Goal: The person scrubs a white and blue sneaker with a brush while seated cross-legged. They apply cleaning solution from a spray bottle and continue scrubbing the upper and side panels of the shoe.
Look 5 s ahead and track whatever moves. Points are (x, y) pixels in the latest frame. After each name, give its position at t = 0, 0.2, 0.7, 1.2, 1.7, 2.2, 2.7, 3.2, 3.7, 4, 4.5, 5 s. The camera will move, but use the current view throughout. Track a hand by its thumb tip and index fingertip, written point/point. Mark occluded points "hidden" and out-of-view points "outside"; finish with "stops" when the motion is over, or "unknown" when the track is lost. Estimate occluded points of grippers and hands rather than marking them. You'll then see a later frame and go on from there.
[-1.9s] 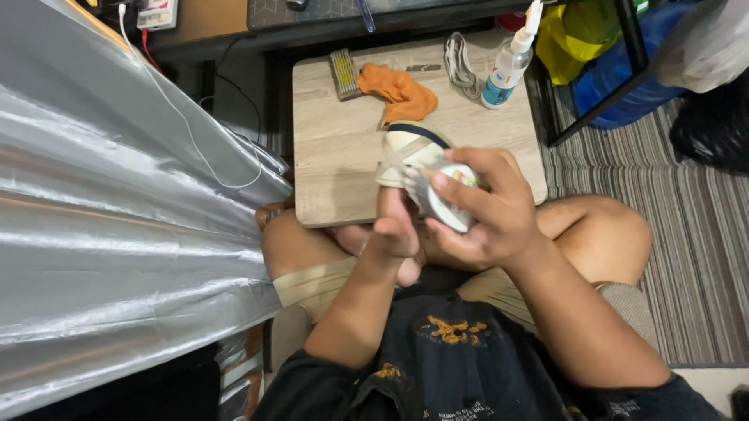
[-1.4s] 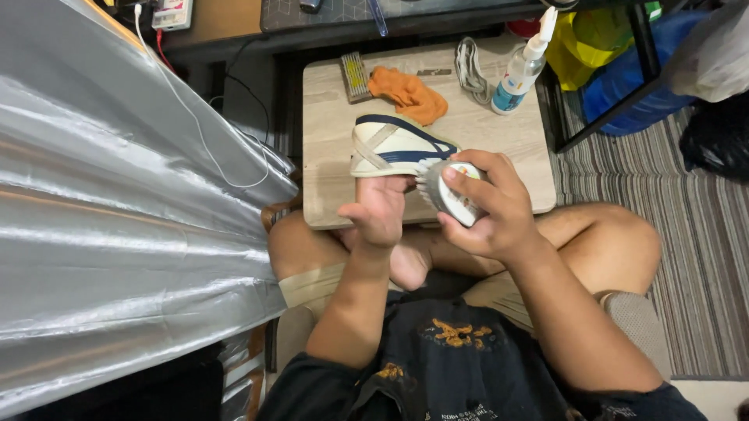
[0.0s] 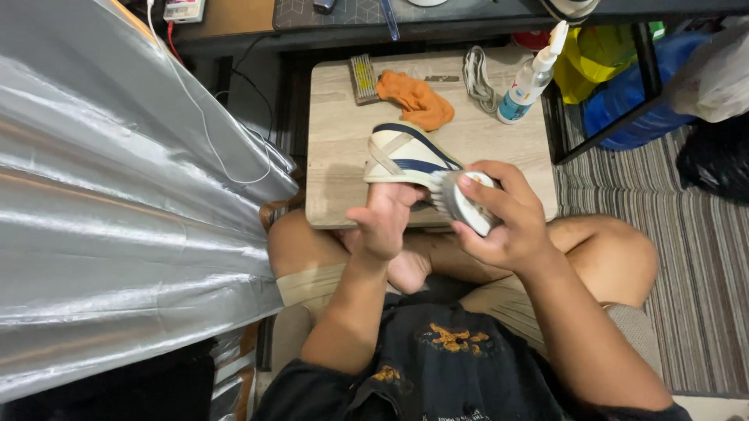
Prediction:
white and blue sneaker: (412, 158) (420, 157) (418, 164) (439, 173) (432, 166) (435, 168) (432, 169) (450, 172) (433, 173) (433, 171) (428, 169) (440, 176)
white and grey scrub brush: (463, 201) (469, 203) (448, 208) (471, 194) (460, 200) (460, 202) (465, 210) (468, 206) (454, 218) (455, 222) (453, 205) (463, 195)
left hand: (334, 220)/(401, 138) (351, 210)/(426, 135) (365, 221)/(421, 141) (400, 214)/(438, 146) (401, 204)/(436, 144) (414, 204)/(443, 147) (391, 204)/(434, 140) (420, 221)/(474, 170) (393, 202)/(430, 150) (384, 205)/(444, 147) (383, 206)/(440, 159) (411, 227)/(473, 181)
right hand: (453, 223)/(459, 180) (456, 223)/(461, 184) (435, 227)/(445, 188) (452, 213)/(464, 164) (441, 215)/(458, 170) (443, 217)/(460, 174) (445, 229)/(460, 187) (444, 223)/(459, 179) (434, 235)/(445, 195) (438, 241)/(447, 200) (436, 221)/(447, 179) (440, 212)/(454, 167)

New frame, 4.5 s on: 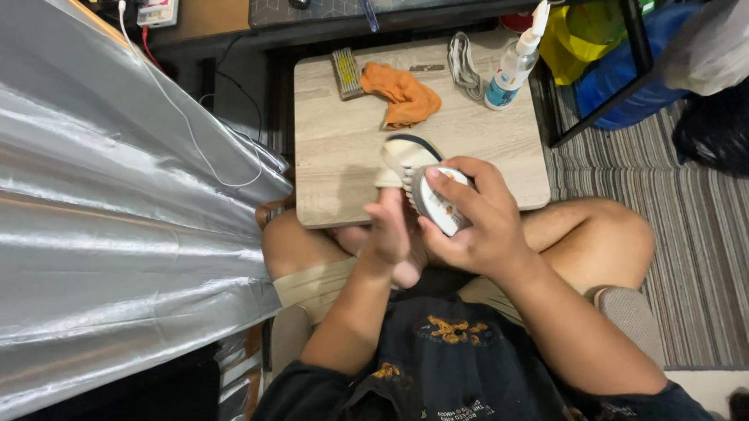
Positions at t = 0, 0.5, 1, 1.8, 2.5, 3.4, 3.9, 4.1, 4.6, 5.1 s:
white and blue sneaker: (411, 163) (425, 169) (430, 170) (419, 170) (423, 170) (433, 173) (430, 172) (434, 174) (430, 171) (448, 174)
white and grey scrub brush: (438, 199) (445, 188) (453, 194) (433, 210) (440, 213) (410, 187) (428, 204) (418, 193) (406, 191) (390, 161)
left hand: (366, 204)/(424, 151) (397, 224)/(459, 172) (402, 218)/(454, 160) (350, 236)/(417, 140) (362, 241)/(422, 155) (396, 164)/(397, 170) (382, 160)/(398, 163) (386, 165)/(399, 173) (378, 157)/(392, 166) (372, 161)/(391, 160)
right hand: (422, 216)/(429, 173) (423, 207)/(434, 160) (435, 213)/(448, 164) (412, 233)/(421, 192) (420, 243)/(426, 202) (397, 201)/(401, 168) (416, 214)/(417, 186) (404, 203)/(408, 176) (395, 201)/(396, 174) (377, 177)/(382, 146)

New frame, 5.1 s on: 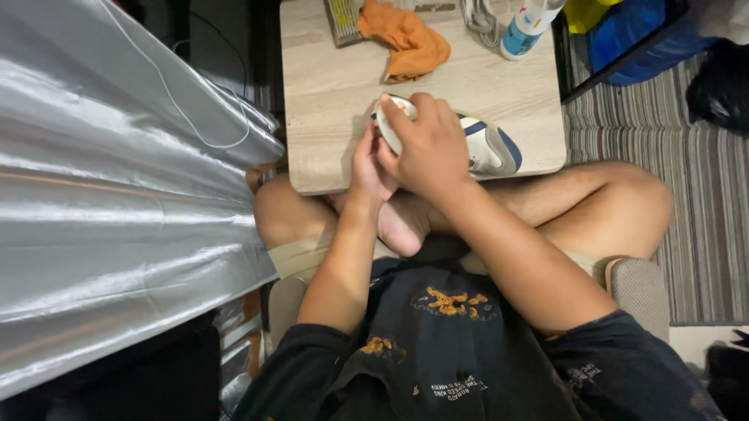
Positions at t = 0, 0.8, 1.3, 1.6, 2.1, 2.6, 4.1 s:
white and blue sneaker: (456, 136) (445, 131) (446, 131) (447, 136) (441, 128) (436, 130) (443, 126)
white and grey scrub brush: (394, 122) (453, 177) (402, 149) (431, 181) (464, 173) (409, 171) (536, 160)
left hand: (372, 121)/(393, 120) (383, 126)/(391, 129) (363, 131)/(383, 132) (364, 132)/(391, 130) (399, 131)/(396, 127) (367, 136)/(376, 126) (409, 133)/(425, 134)
right hand: (379, 139)/(385, 103) (437, 187)/(446, 148) (390, 160)/(400, 127) (418, 191)/(429, 160) (451, 184)/(472, 146) (399, 184)/(403, 152) (550, 153)/(550, 116)

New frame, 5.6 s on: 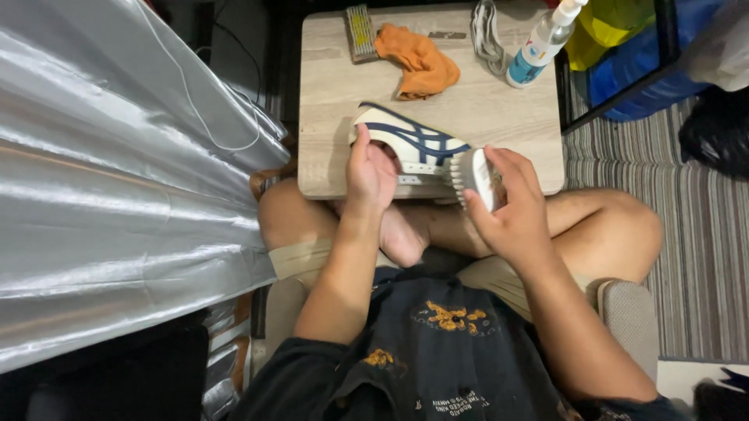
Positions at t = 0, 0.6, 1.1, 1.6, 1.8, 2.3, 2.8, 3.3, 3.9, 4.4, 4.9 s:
white and blue sneaker: (419, 145) (456, 137) (455, 141) (460, 142) (459, 143) (445, 124) (445, 123) (433, 139) (427, 127) (427, 125) (439, 124)
white and grey scrub brush: (474, 179) (472, 194) (482, 188) (478, 183) (484, 184) (474, 175) (472, 164) (463, 192) (455, 199) (455, 173) (464, 159)
left hand: (362, 126)/(388, 120) (392, 206)/(450, 122) (402, 222)/(459, 153) (410, 227)/(475, 129) (410, 220)/(457, 120) (378, 183)/(454, 123) (399, 159)/(438, 137) (383, 153)/(429, 135) (335, 135)/(398, 92) (353, 148)/(403, 104) (382, 151)/(431, 123)
right hand: (464, 194)/(487, 149) (456, 219)/(486, 169) (459, 208)/(489, 173) (457, 203)/(481, 174) (465, 204)/(487, 176) (456, 195)/(477, 159) (448, 187)/(480, 138) (445, 211)/(471, 169) (442, 215)/(463, 173) (429, 194)/(455, 144) (439, 178)/(472, 126)

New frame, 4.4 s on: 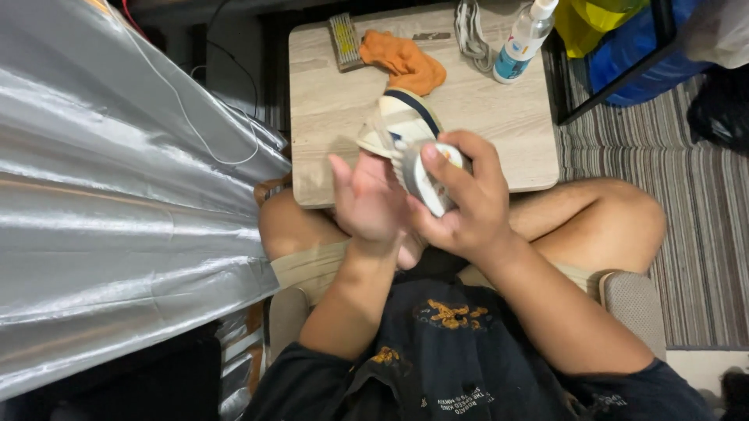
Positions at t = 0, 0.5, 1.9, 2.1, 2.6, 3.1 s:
white and blue sneaker: (403, 129) (413, 127) (402, 125) (388, 127) (403, 131) (390, 121)
white and grey scrub brush: (429, 175) (435, 161) (427, 161) (408, 161) (442, 186) (414, 156)
left hand: (331, 157)/(377, 110) (360, 157)/(405, 127) (345, 171)/(394, 127) (334, 171)/(377, 126) (329, 157)/(378, 106) (329, 158)/(379, 110)
right hand: (407, 198)/(426, 147) (413, 182)/(439, 128) (406, 185)/(425, 133) (387, 184)/(400, 137) (427, 205)/(447, 164) (394, 177)/(406, 129)

